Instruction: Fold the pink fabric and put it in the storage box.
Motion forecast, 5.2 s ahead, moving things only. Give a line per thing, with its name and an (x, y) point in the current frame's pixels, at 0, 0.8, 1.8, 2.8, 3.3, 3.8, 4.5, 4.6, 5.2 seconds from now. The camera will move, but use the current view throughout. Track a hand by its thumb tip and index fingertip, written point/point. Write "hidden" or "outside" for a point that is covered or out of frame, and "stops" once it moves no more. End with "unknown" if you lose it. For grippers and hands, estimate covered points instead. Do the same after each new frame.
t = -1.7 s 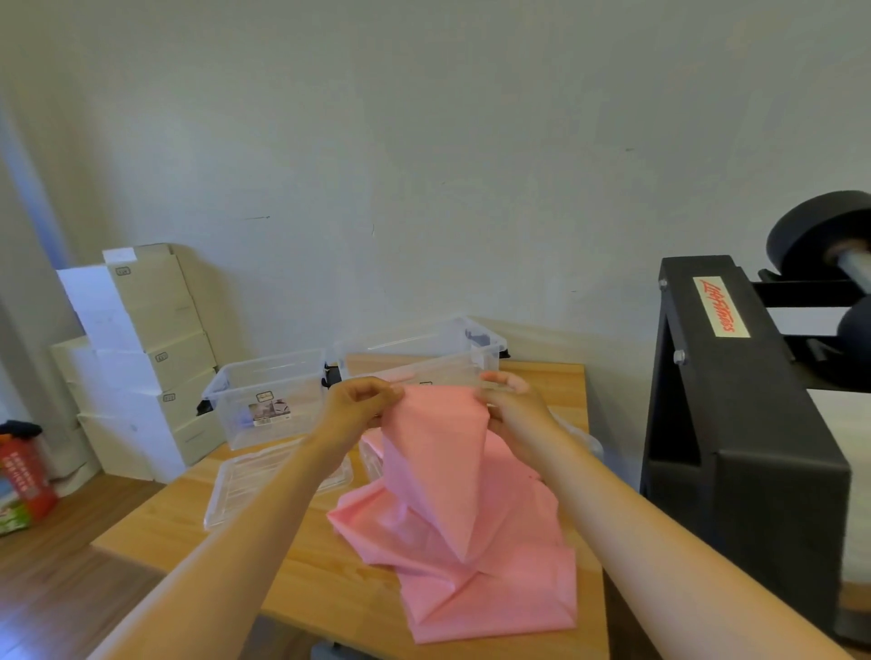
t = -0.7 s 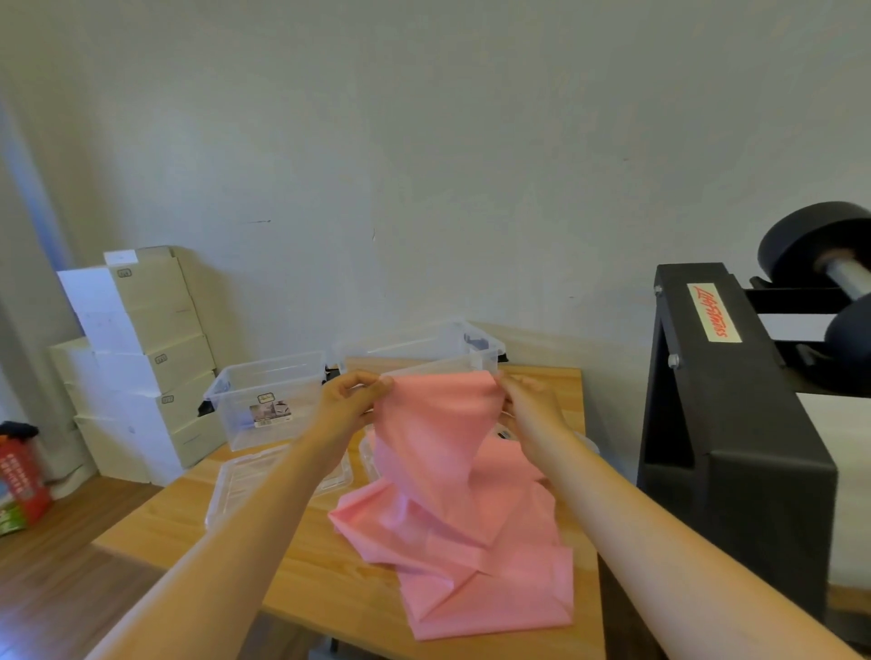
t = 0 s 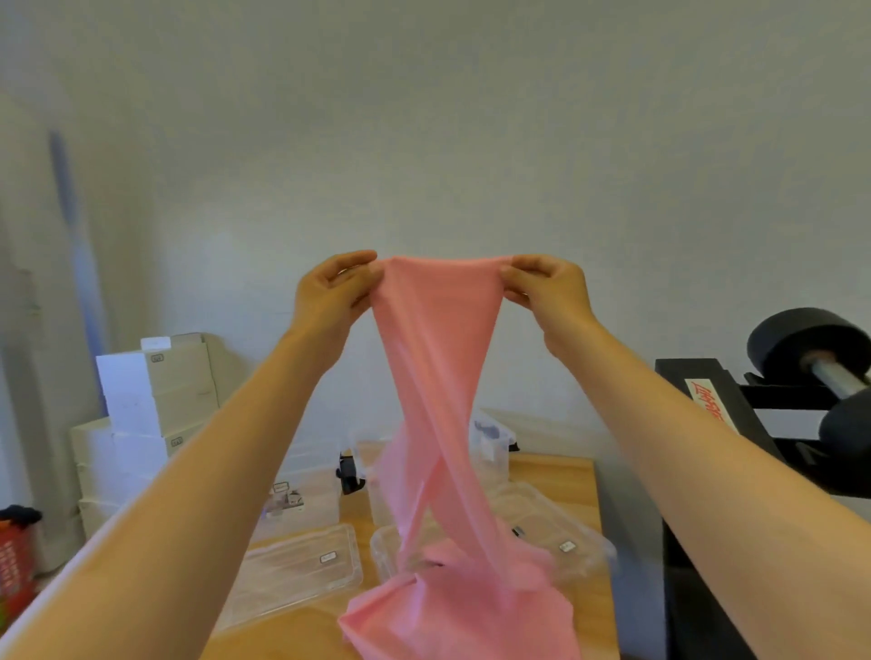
pink fabric strip: (442, 408) (457, 504) (471, 609) (470, 588) (468, 591) (486, 632) (478, 624) (473, 621) (478, 598)
left hand: (377, 271)/(375, 258) (402, 424)/(400, 416) (429, 574)/(430, 560) (435, 489)/(437, 486) (432, 548)/(429, 535) (450, 627)/(450, 593) (451, 569)/(446, 570) (441, 561)/(437, 564) (430, 547)/(432, 538)
right hand: (503, 277)/(504, 268) (491, 410)/(493, 412) (502, 560)/(504, 559) (490, 481)/(492, 482) (517, 537)/(519, 531) (521, 597)/(506, 584) (487, 567)/(491, 567) (488, 569)/(491, 563) (518, 542)/(514, 534)

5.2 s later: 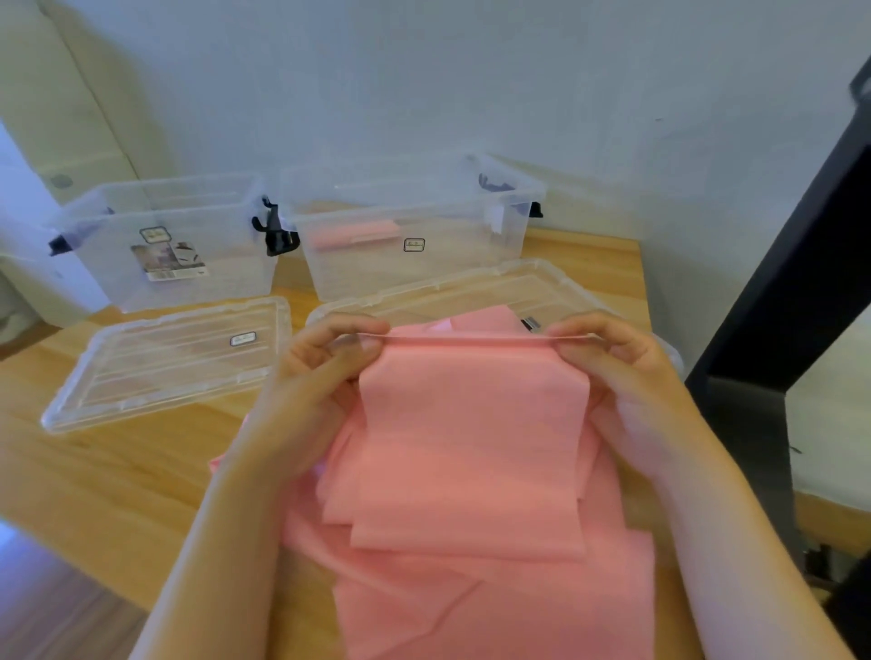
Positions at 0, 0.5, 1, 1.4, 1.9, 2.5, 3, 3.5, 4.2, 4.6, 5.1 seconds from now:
left hand: (381, 348)/(386, 332) (385, 353)/(393, 365) (388, 371)/(382, 356) (386, 381)/(373, 355) (388, 370)/(386, 340) (370, 383)/(389, 354) (392, 378)/(394, 347) (367, 374)/(388, 353) (398, 361)/(387, 338) (392, 377)/(385, 345) (396, 368)/(394, 347)
right hand: (562, 351)/(556, 337) (530, 355)/(528, 369) (536, 364)/(539, 359) (545, 370)/(547, 358) (534, 363)/(530, 345) (575, 343)/(559, 347) (538, 360)/(533, 339) (571, 340)/(543, 349) (557, 353)/(545, 338) (548, 361)/(538, 343) (550, 354)/(540, 343)

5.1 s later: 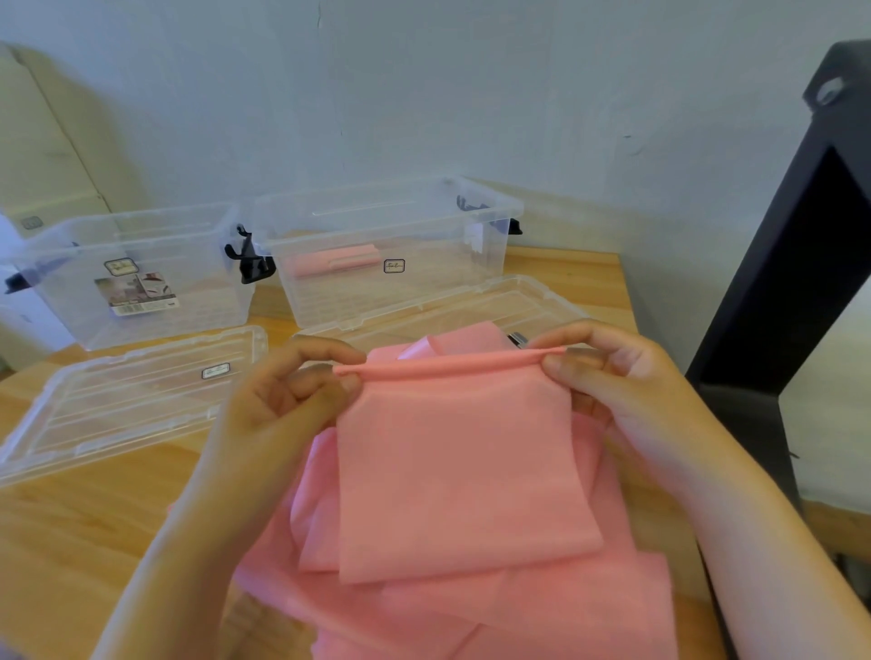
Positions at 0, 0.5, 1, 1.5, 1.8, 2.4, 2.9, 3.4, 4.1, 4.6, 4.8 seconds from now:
pink fabric strip: (460, 460) (456, 458) (462, 458) (455, 455) (457, 454) (453, 448) (450, 449) (451, 444) (455, 439) (451, 443) (449, 444)
left hand: (374, 388)/(370, 365) (370, 401)/(369, 354) (379, 394)/(373, 375) (378, 401)/(383, 383) (398, 405)/(379, 378) (376, 390)/(384, 374) (379, 401)/(376, 358) (379, 389)/(377, 380) (361, 370)/(378, 371) (374, 376)/(376, 372) (386, 377)/(375, 371)
right hand: (539, 364)/(528, 352) (529, 379)/(518, 346) (544, 371)/(536, 352) (524, 384)/(516, 366) (530, 382)/(525, 359) (528, 368)/(521, 354) (522, 386)/(514, 357) (536, 374)/(523, 348) (530, 345)/(542, 334) (501, 379)/(498, 353) (511, 378)/(510, 375)

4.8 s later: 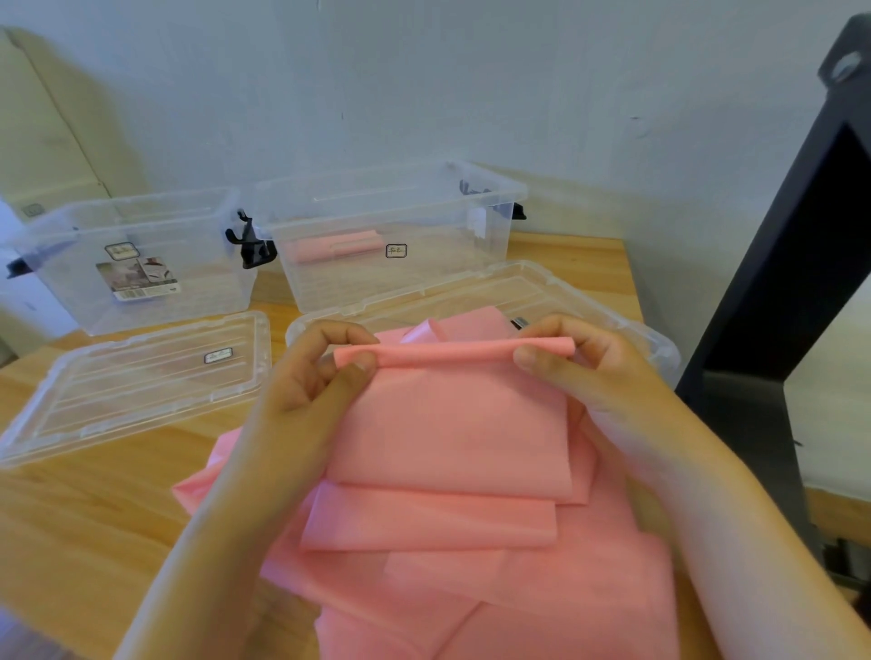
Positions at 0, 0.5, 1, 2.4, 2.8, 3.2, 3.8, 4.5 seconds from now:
left hand: (388, 358)/(377, 352) (370, 355)/(374, 344) (385, 374)/(389, 352) (396, 392)/(389, 360) (389, 376)/(378, 364) (401, 387)/(377, 370) (422, 392)/(393, 370) (412, 399)/(389, 355)
right hand: (515, 359)/(513, 356) (522, 356)/(526, 341) (508, 363)/(503, 333) (507, 376)/(500, 350) (512, 361)/(508, 342) (508, 371)/(509, 345) (510, 371)/(512, 344) (500, 376)/(499, 346)

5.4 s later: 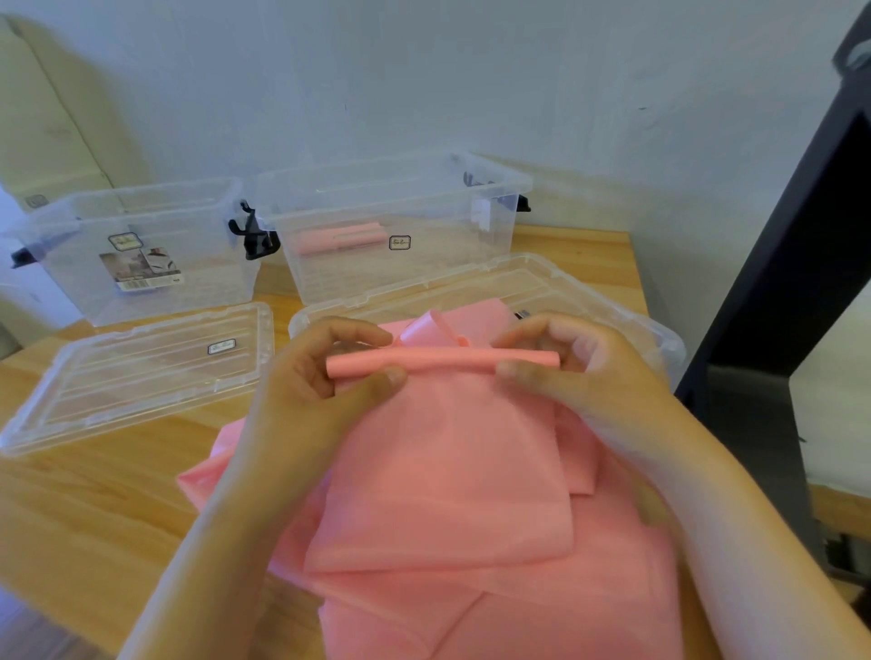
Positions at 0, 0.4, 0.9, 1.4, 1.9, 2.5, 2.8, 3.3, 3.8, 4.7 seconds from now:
pink fabric strip: (446, 415) (453, 411) (452, 412) (448, 413) (443, 411) (446, 410) (439, 410) (440, 404) (433, 400) (422, 379)
left hand: (419, 381)/(396, 344) (426, 369)/(405, 352) (435, 384)/(405, 360) (416, 386)/(400, 365) (414, 399)/(396, 355) (425, 383)/(402, 361) (421, 402)/(397, 363) (407, 388)/(394, 360) (421, 389)/(384, 350) (392, 360)/(375, 355)
right hand: (490, 371)/(491, 342) (500, 366)/(506, 337) (502, 365)/(506, 332) (508, 365)/(502, 318) (504, 372)/(506, 346) (490, 374)/(501, 354) (491, 368)/(479, 352) (490, 375)/(482, 349) (485, 379)/(476, 350) (503, 348)/(510, 329)

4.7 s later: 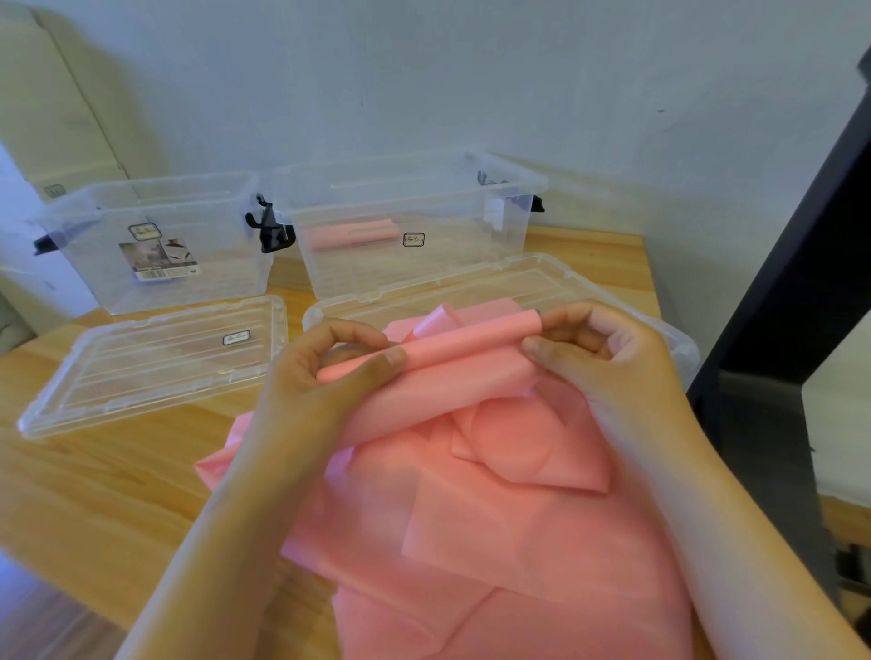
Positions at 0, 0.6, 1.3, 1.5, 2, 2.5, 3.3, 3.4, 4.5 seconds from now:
pink fabric strip: (438, 374) (451, 385) (447, 383) (459, 380) (501, 416) (490, 398) (487, 399) (484, 399) (480, 391)
left hand: (411, 354)/(393, 349) (432, 386)/(402, 364) (418, 384)/(403, 345) (442, 367)/(409, 333) (455, 388)/(446, 368) (443, 387)/(425, 349) (453, 388)/(447, 368) (459, 406)/(439, 365) (443, 400)/(431, 362)
right hand: (520, 345)/(527, 327) (496, 374)/(497, 356) (496, 385)/(493, 363) (505, 369)/(506, 349) (547, 390)/(551, 361) (533, 383)/(537, 373) (533, 391)/(538, 351) (525, 402)/(524, 349) (530, 401)/(537, 357)

